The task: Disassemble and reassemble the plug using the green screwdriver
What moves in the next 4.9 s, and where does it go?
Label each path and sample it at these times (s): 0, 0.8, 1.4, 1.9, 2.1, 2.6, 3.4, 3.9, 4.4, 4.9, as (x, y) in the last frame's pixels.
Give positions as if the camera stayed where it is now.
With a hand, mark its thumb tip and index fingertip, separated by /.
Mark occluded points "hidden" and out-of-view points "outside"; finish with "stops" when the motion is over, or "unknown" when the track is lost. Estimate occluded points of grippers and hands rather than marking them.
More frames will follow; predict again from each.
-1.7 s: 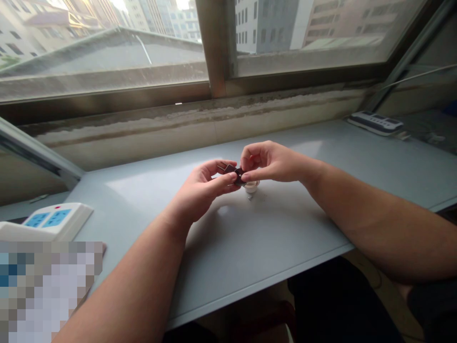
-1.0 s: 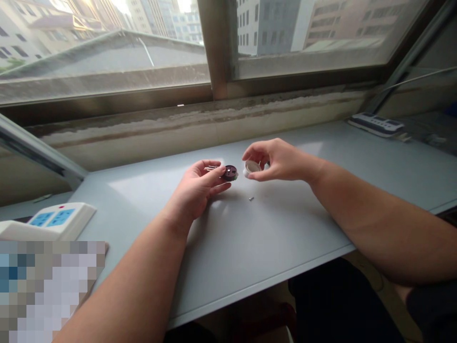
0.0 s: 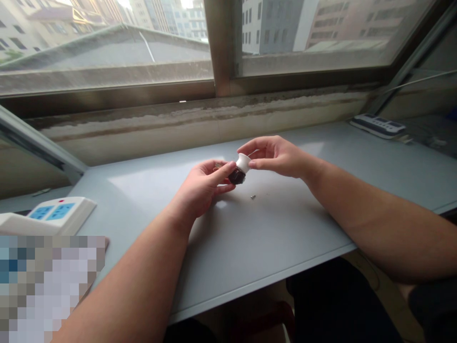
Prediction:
black two-prong plug body: (236, 176) (237, 175) (240, 169) (240, 171) (241, 171) (243, 173) (227, 170) (228, 175) (227, 175) (247, 164)
white lamp socket: (243, 163) (241, 164) (239, 155) (239, 157) (240, 157) (239, 159) (244, 166) (241, 167) (241, 170) (232, 164)
left hand: (240, 161)/(236, 169) (238, 159)/(239, 169) (237, 157)/(238, 163) (237, 159)/(237, 165) (237, 158)/(238, 166) (240, 164)/(242, 160) (248, 180)/(239, 163) (251, 180)/(245, 152) (251, 181)/(245, 157) (250, 182)/(231, 156)
right hand: (246, 169)/(239, 155) (247, 173)/(237, 162) (236, 181)/(232, 156) (236, 185)/(228, 157) (236, 185)/(229, 157) (238, 187)/(231, 157) (241, 147)/(237, 156) (237, 152)/(231, 161) (238, 158)/(244, 163) (246, 159)/(239, 155)

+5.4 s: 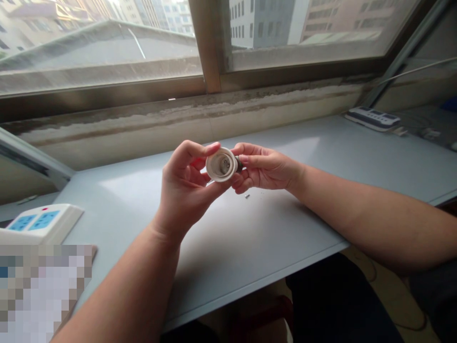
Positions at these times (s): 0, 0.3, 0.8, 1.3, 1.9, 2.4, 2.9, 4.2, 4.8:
black two-prong plug body: (239, 165) (238, 166) (214, 179) (216, 181) (220, 187) stops
white lamp socket: (221, 165) (222, 165) (226, 171) (229, 174) (232, 177) (233, 178) (232, 177) (234, 181) (234, 181)
green and black screwdriver: hidden hidden hidden (279, 163) (291, 90) (270, 107) (267, 110) (219, 117) (242, 118)
left hand: (246, 181)/(220, 159) (243, 180)/(220, 158) (240, 183)/(228, 165) (237, 185)/(228, 171) (238, 190)/(238, 173) (240, 191)/(240, 174) (240, 190)/(239, 174) (242, 194)/(243, 177) (241, 195)/(242, 177)
right hand: (240, 160)/(227, 158) (235, 158)/(233, 151) (237, 161)/(244, 161) (270, 167)/(265, 159) (308, 71)/(298, 53) (285, 93)/(275, 73) (280, 109)/(275, 79) (218, 116)/(232, 105) (239, 148)/(241, 100)

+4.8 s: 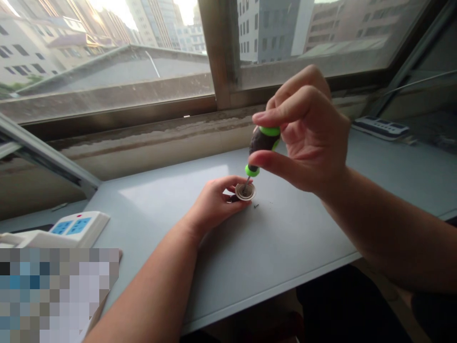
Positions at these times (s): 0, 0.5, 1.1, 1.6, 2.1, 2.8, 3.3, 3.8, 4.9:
black two-prong plug body: (234, 198) (236, 199) (236, 201) (236, 201) (236, 199) (236, 200) (236, 200) (236, 199) (240, 218)
green and black screwdriver: (261, 149) (257, 155) (265, 152) (264, 159) (264, 161) (259, 161) (256, 161) (255, 163) (264, 144)
left hand: (252, 204)/(253, 187) (251, 205)/(253, 192) (251, 205)/(256, 192) (251, 205)/(254, 194) (251, 206)/(254, 192) (251, 205)/(254, 195) stops
right hand: (256, 169)/(257, 129) (265, 162)/(259, 145) (255, 165)/(266, 138) (249, 185)/(261, 140) (268, 183)/(274, 145) (262, 170)/(271, 147) (254, 177)/(272, 147) (255, 179)/(265, 159) (261, 172)/(275, 111)

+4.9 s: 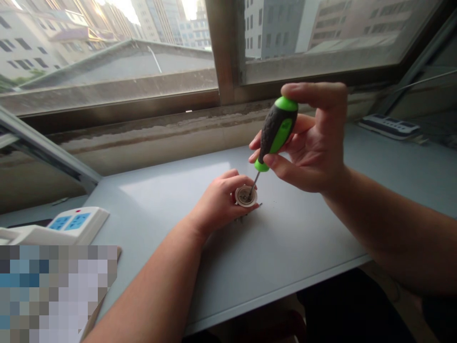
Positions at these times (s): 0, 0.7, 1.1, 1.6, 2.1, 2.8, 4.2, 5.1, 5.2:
green and black screwdriver: (274, 136) (274, 135) (271, 138) (272, 155) (273, 165) (262, 164) (271, 155) (271, 164) (266, 160)
right hand: (268, 168)/(290, 96) (263, 165)/(282, 99) (253, 172)/(282, 102) (258, 184)/(274, 131) (257, 213)/(282, 152) (274, 196)/(269, 154) (272, 177)/(284, 137) (286, 165)/(296, 152) (283, 162)/(287, 155)

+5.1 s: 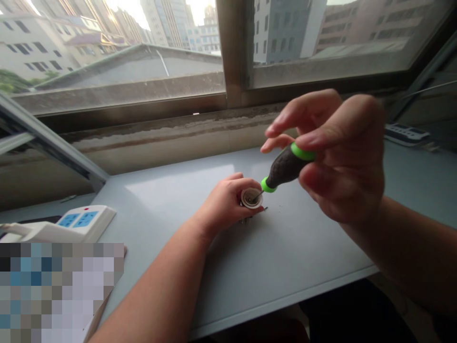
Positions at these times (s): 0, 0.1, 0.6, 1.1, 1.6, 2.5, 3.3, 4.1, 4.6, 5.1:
black two-prong plug body: (247, 219) (246, 218) (245, 218) (245, 218) (245, 218) (247, 218) (236, 179) (235, 187) stops
white lamp socket: (251, 198) (251, 197) (251, 198) (251, 197) (250, 197) (251, 197) (225, 178) (237, 199) (230, 194) (234, 194)
green and black screwdriver: (285, 169) (280, 165) (283, 166) (289, 164) (288, 167) (278, 163) (276, 190) (267, 200) (267, 189) (262, 193)
left hand: (263, 209)/(259, 196) (264, 209)/(256, 200) (263, 209)/(256, 198) (264, 209)/(259, 197) (264, 209)/(259, 196) (263, 208)/(255, 199) (240, 179)/(224, 184) (235, 197)/(240, 183) (225, 192)/(236, 187) (227, 192)/(239, 180)
right hand: (302, 171)/(310, 158) (298, 168)/(300, 161) (283, 191)/(302, 156) (304, 176)/(321, 157) (316, 171)/(309, 151) (278, 178)/(288, 146) (277, 200)/(270, 204) (272, 207)/(270, 210) (265, 197)/(265, 197) (263, 198)/(264, 199)

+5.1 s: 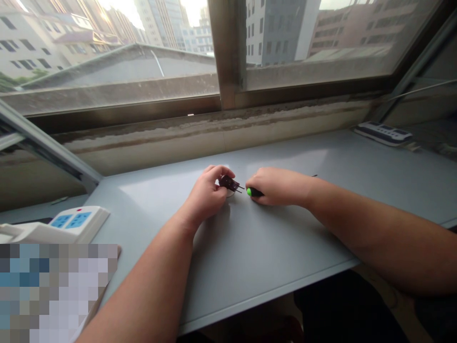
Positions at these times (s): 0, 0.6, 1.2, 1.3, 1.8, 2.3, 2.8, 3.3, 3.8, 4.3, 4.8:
black two-prong plug body: (229, 184) (240, 191) (241, 192) (240, 191) (239, 191) (248, 195) (253, 198) stops
white lamp socket: (228, 193) (235, 199) (240, 201) (240, 202) (238, 200) (246, 204) (252, 208) stops
green and black screwdriver: (256, 192) (259, 181) (263, 183) (265, 184) (269, 182) (302, 140) (305, 140) (301, 134) (282, 144) (290, 141) (279, 136)
left hand: (222, 192)/(233, 180) (244, 198)/(246, 188) (244, 199)/(246, 189) (243, 200)/(245, 188) (241, 200)/(240, 185) (251, 205)/(256, 197) (255, 208)/(261, 199) (256, 208)/(261, 198) stops
right hand: (256, 198)/(258, 199) (253, 190)/(247, 192) (253, 195)/(249, 196) (255, 197)/(247, 196) (259, 194)/(244, 192) (321, 81)/(309, 118) (336, 69)/(313, 116) (317, 88)/(303, 109) (273, 152)/(271, 112) (281, 143)/(278, 106) (282, 121)/(267, 100)

